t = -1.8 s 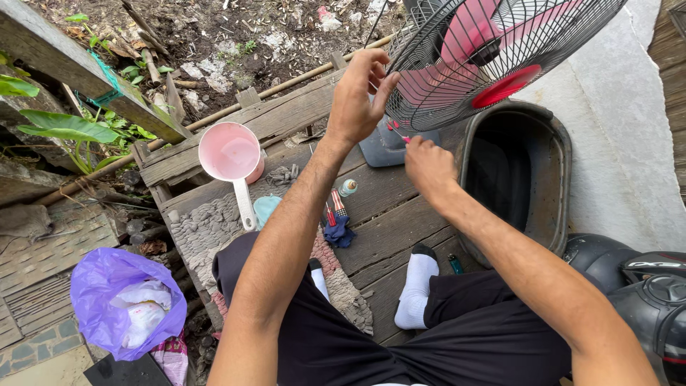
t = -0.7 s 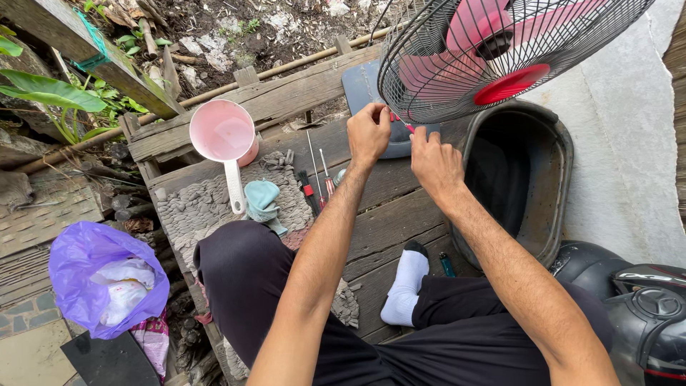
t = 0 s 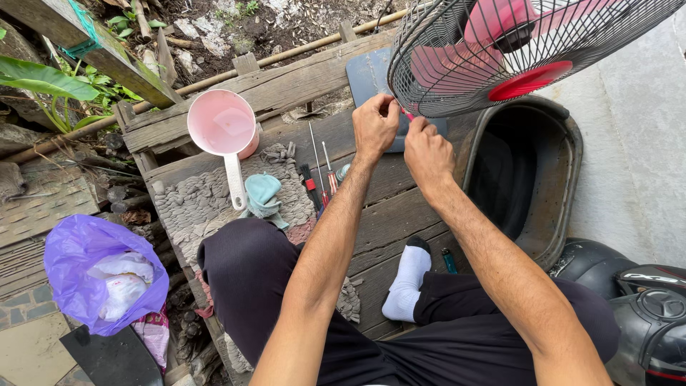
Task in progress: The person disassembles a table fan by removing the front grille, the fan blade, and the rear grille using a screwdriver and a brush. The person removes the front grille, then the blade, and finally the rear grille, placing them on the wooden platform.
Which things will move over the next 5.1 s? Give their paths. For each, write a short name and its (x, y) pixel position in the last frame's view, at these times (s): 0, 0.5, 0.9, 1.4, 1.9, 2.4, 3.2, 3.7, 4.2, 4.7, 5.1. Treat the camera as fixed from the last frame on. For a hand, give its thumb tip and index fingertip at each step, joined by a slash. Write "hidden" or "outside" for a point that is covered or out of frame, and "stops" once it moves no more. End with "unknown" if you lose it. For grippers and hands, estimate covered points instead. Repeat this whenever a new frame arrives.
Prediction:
table fan with pink blades: (477, 45) (480, 47) (484, 47) (485, 41) (489, 40) (486, 46) (488, 48) (492, 47) (493, 48) (492, 50) (483, 55)
black wire front grille: (533, 62) (536, 62) (547, 63) (545, 58) (546, 58) (539, 62) (539, 64) (543, 63) (541, 62) (539, 63) (560, 72)
pink-handled knife: (408, 115) (412, 117) (414, 116) (416, 119) (419, 124) (413, 116) (412, 116) (419, 127) (412, 115) (420, 127) (455, 129)
left hand: (394, 100)/(394, 101) (398, 101)/(397, 102) (403, 107)/(403, 106) (403, 106)/(402, 105) (406, 106)/(405, 106) (403, 105)/(401, 105) (400, 105)/(401, 106) (406, 107)/(405, 107) (404, 107)/(402, 105) (403, 106)/(404, 106) (400, 110)/(397, 111)
right hand: (418, 131)/(428, 125) (423, 135)/(434, 128) (424, 134)/(434, 133) (423, 137)/(438, 132) (427, 141)/(437, 141) (421, 133)/(432, 129) (420, 137)/(434, 129) (425, 143)/(437, 148) (417, 135)/(433, 132) (426, 144)/(440, 147) (448, 143)/(461, 144)

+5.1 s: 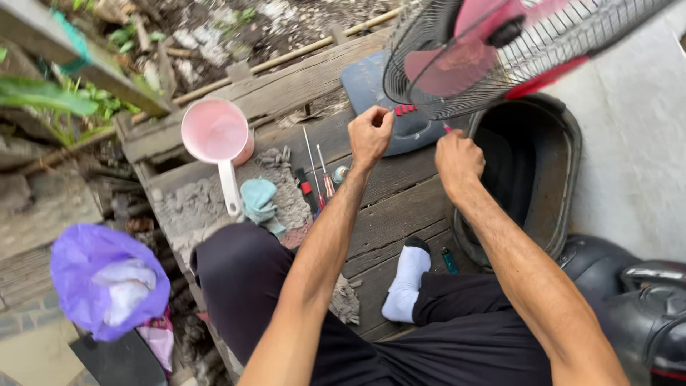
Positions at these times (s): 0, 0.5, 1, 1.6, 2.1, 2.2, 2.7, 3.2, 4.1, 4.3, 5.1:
table fan with pink blades: (466, 48) (466, 48) (466, 48) (466, 48) (466, 48) (466, 48) (466, 48) (467, 42) (442, 35) (450, 38) (450, 38)
black wire front grille: (544, 64) (510, 70) (505, 79) (510, 84) (510, 84) (510, 84) (511, 92) (506, 88) (505, 91) (513, 97) (480, 149)
pink-handled knife: (447, 128) (478, 96) (465, 108) (456, 128) (463, 137) (475, 133) (529, 96) (544, 82) (533, 83) (526, 96) (456, 156)
round red grille cap: (547, 77) (498, 82) (494, 86) (496, 92) (496, 92) (496, 92) (499, 98) (494, 95) (491, 97) (499, 103) (474, 149)
left hand: (389, 112)/(388, 113) (392, 114)/(390, 116) (406, 125)/(402, 124) (400, 145)/(395, 144) (399, 148)/(390, 150) (397, 150)/(388, 153) (399, 134)/(391, 129) (382, 118)/(379, 133) (359, 102)/(361, 115) (404, 126)/(398, 115) (423, 157)/(408, 161)
right hand: (441, 142)/(454, 142) (488, 104)/(499, 92) (473, 115)/(485, 103) (456, 148)/(458, 161) (460, 155)/(462, 169) (470, 150)/(470, 163) (509, 109)/(507, 123) (524, 79)/(520, 107) (508, 94)/(501, 112) (501, 105)/(491, 124) (443, 165)/(442, 186)

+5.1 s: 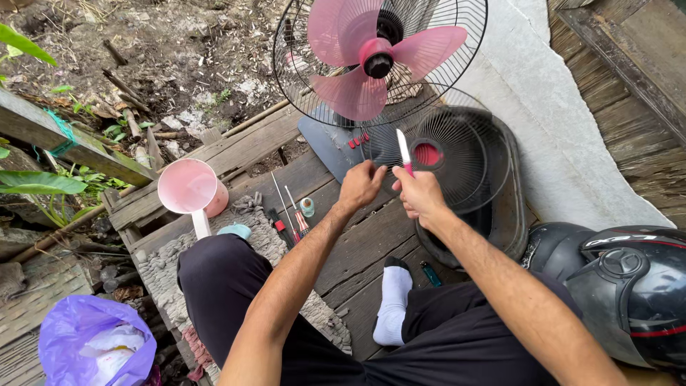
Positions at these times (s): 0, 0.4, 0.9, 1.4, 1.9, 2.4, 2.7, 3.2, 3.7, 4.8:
black wire front grille: (431, 152) (432, 171) (431, 165) (428, 169) (424, 181) (425, 179) (427, 180) (422, 190) (405, 199) (322, 181)
pink-handled knife: (406, 159) (398, 147) (384, 132) (386, 126) (391, 126) (384, 123) (377, 126) (394, 120) (375, 133) (332, 144)
round red grille cap: (427, 153) (424, 162) (421, 173) (425, 171) (418, 183) (421, 180) (420, 181) (417, 192) (400, 201) (319, 187)
left hand: (384, 168)/(373, 174) (367, 179)/(355, 168) (369, 156)/(357, 144) (369, 152)/(366, 138) (363, 149)/(366, 138) (362, 146)/(366, 136) (362, 155)/(365, 143) (357, 159)/(359, 150) (341, 166)/(343, 155) (244, 169)/(245, 165)
right hand: (397, 169)/(400, 187) (400, 151)/(412, 158) (388, 135)/(400, 133) (389, 128)/(405, 127) (395, 128)/(411, 128) (396, 123)/(408, 124) (386, 125)/(398, 124) (397, 124)/(415, 122) (374, 137)/(389, 134) (329, 151)/(343, 150)

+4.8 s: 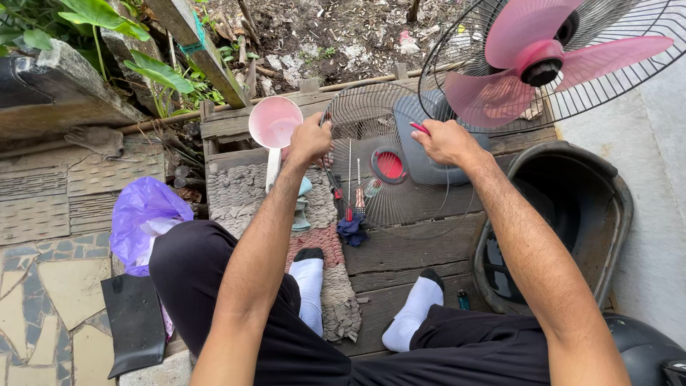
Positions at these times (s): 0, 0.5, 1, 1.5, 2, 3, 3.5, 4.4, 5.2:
black wire front grille: (394, 161) (359, 109) (345, 84) (354, 88) (351, 92) (332, 98) (312, 112) (306, 122) (303, 122)
pink-handled knife: (419, 128) (405, 123) (397, 117) (383, 127) (373, 128) (330, 138) (305, 160) (298, 171) (308, 165)
pink plastic water dipper: (277, 125) (277, 125) (277, 125) (277, 125) (277, 125) (217, 147) stops
light teal cloth: (302, 204) (302, 204) (302, 204) (302, 204) (302, 204) (302, 204) (302, 204) (302, 204) (287, 221)
round red grille cap: (389, 165) (361, 117) (347, 100) (357, 105) (358, 109) (343, 111) (326, 123) stops
left hand: (328, 122)/(329, 119) (304, 106)/(295, 100) (321, 111)/(300, 113) (333, 113)/(308, 117) (304, 129)/(283, 125) (230, 168)/(230, 184) (223, 168)/(219, 184) (228, 158)/(209, 154) (280, 225)/(276, 216)
right hand: (414, 134)/(427, 138) (400, 129)/(413, 135) (394, 123)/(404, 128) (378, 136)/(385, 125) (369, 138)/(376, 139) (329, 145)/(335, 150) (305, 165)/(306, 166) (298, 179)/(299, 177) (317, 180)/(310, 187)

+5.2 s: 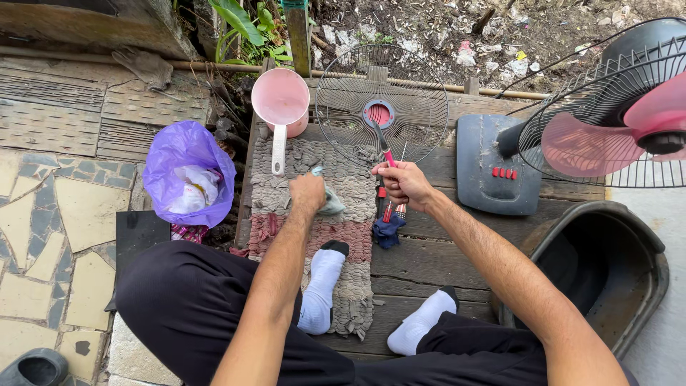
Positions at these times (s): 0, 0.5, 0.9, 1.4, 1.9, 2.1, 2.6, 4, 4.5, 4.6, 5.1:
black wire front grille: (381, 107) (381, 107) (390, 95) (394, 92) (392, 92) stops
pink-handled knife: (386, 152) (411, 151) (447, 136) (458, 155) (448, 156) (451, 157) (451, 166) stops
light teal cloth: (325, 196) (315, 175) stops
left hand: (319, 199)/(316, 189) (351, 162)/(338, 157) (378, 153)/(370, 146) (393, 132)/(387, 126) (393, 120)/(384, 113) (392, 115)/(385, 115) (395, 117)/(390, 118) (370, 114)/(365, 109) stops
right hand: (383, 169)/(374, 173) (407, 164)/(404, 169) (438, 147)/(442, 149) (445, 171)/(456, 171) (444, 180)/(452, 178) (443, 159)/(450, 163) (441, 128)/(443, 133) (444, 133)/(446, 130) stops

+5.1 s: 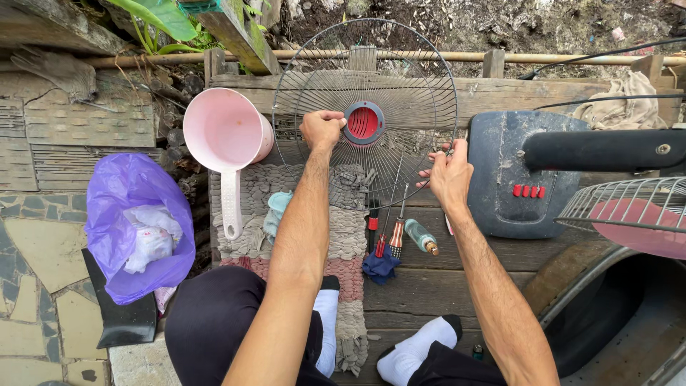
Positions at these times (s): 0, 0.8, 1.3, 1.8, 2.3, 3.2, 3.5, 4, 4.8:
black wire front grille: (364, 116) (370, 111) (410, 71) (384, 64) (357, 63) (402, 112) (367, 109) (360, 114) (367, 118)
round red grille cap: (362, 122) (362, 122) (362, 122) (360, 126) (303, 116) (293, 149) stops
left hand: (343, 122)/(340, 116) (356, 98)/(352, 95) (354, 172)/(358, 175) (351, 138)/(340, 137) (302, 133)/(304, 138) (315, 114)/(325, 130) (296, 116)/(294, 124) (302, 143)/(287, 150) (321, 148)/(297, 140)
right hand: (442, 155)/(445, 147) (454, 151)/(456, 144) (476, 139)/(481, 137) (453, 149)/(442, 153) (394, 163)/(377, 165) (370, 183)/(352, 185) (368, 191)/(363, 184) (372, 192)/(366, 191) (363, 216)/(376, 194)

